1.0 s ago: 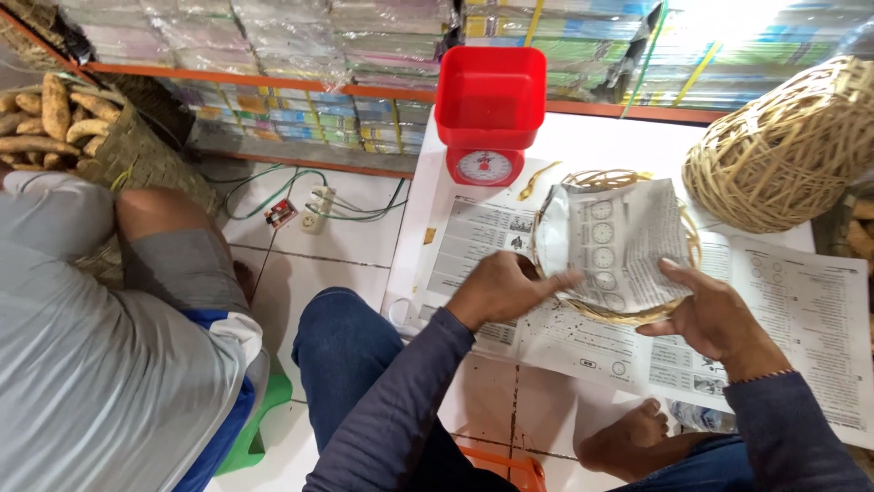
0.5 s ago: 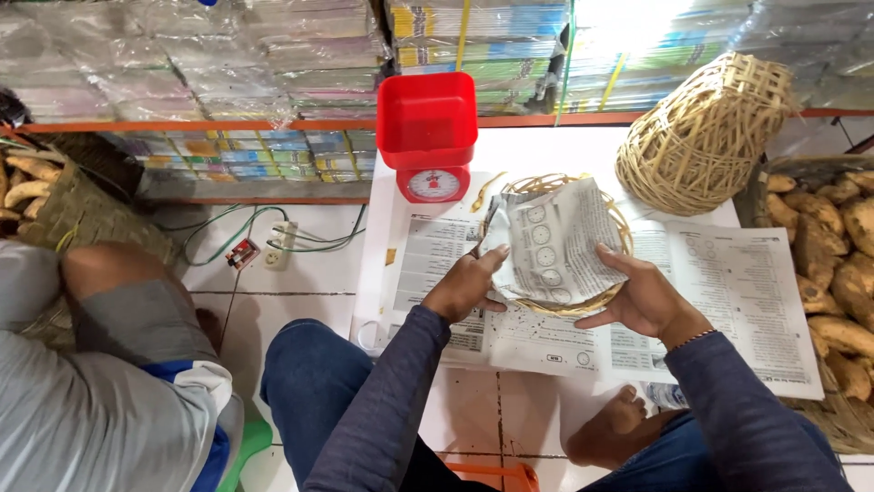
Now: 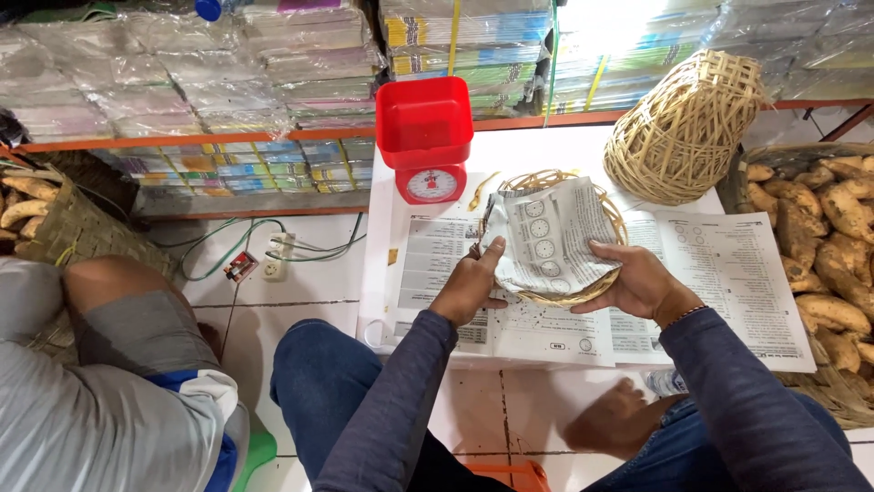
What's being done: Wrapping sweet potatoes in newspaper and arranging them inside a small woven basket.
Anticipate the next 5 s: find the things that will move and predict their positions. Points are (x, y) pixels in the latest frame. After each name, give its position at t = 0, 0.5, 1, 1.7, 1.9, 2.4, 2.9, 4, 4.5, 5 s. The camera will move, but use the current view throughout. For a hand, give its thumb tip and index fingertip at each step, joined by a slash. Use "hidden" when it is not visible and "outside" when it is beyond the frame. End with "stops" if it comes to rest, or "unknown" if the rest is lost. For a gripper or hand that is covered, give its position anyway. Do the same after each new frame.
small woven basket covered with newspaper: (553, 238) (560, 240) (564, 233) (562, 234) (566, 235) (592, 225) (599, 224) (639, 252) (637, 238) (714, 252)
left hand: (503, 236)/(492, 252) (509, 281)/(496, 249) (509, 273)/(502, 224) (524, 365)/(501, 286) (530, 364)/(488, 285) (540, 352)/(518, 299) (538, 355)/(522, 311) (540, 362)/(533, 314) (527, 346)/(509, 288) (523, 368)/(513, 302)
right hand: (591, 241)/(567, 249) (598, 256)/(574, 253) (602, 257)/(583, 246) (596, 254)/(574, 241) (605, 256)/(585, 244) (639, 249)/(612, 236) (644, 248)/(619, 232) (682, 280)/(657, 262) (677, 266)/(656, 244) (748, 285)/(718, 253)

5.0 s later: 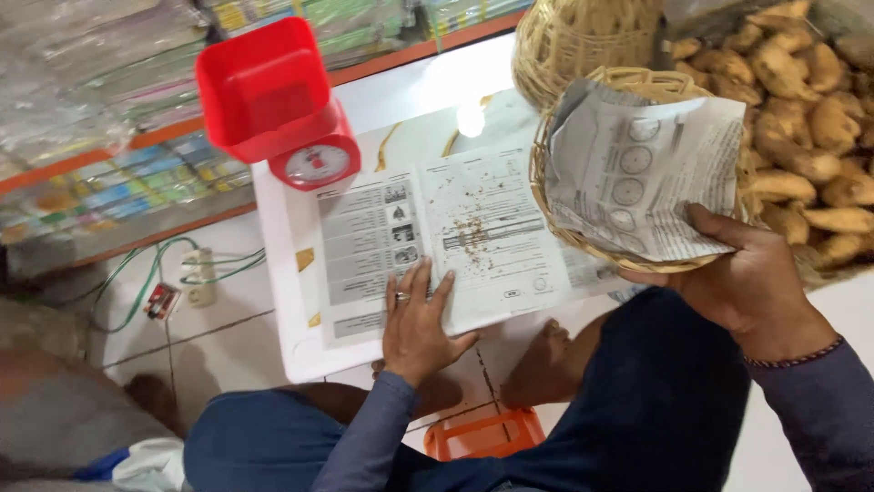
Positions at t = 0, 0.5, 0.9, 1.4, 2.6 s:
small woven basket covered with newspaper: (645, 171) (773, 223) (780, 319) (711, 342) (706, 360)
left hand: (478, 336)/(449, 270) (450, 355)/(418, 298) (444, 349)/(414, 297) (441, 333)/(415, 283) (453, 320)/(435, 266)
right hand: (687, 204)/(650, 170) (833, 278)/(799, 227) (799, 373)/(792, 349) (721, 375)/(715, 355) (726, 394)/(700, 377)

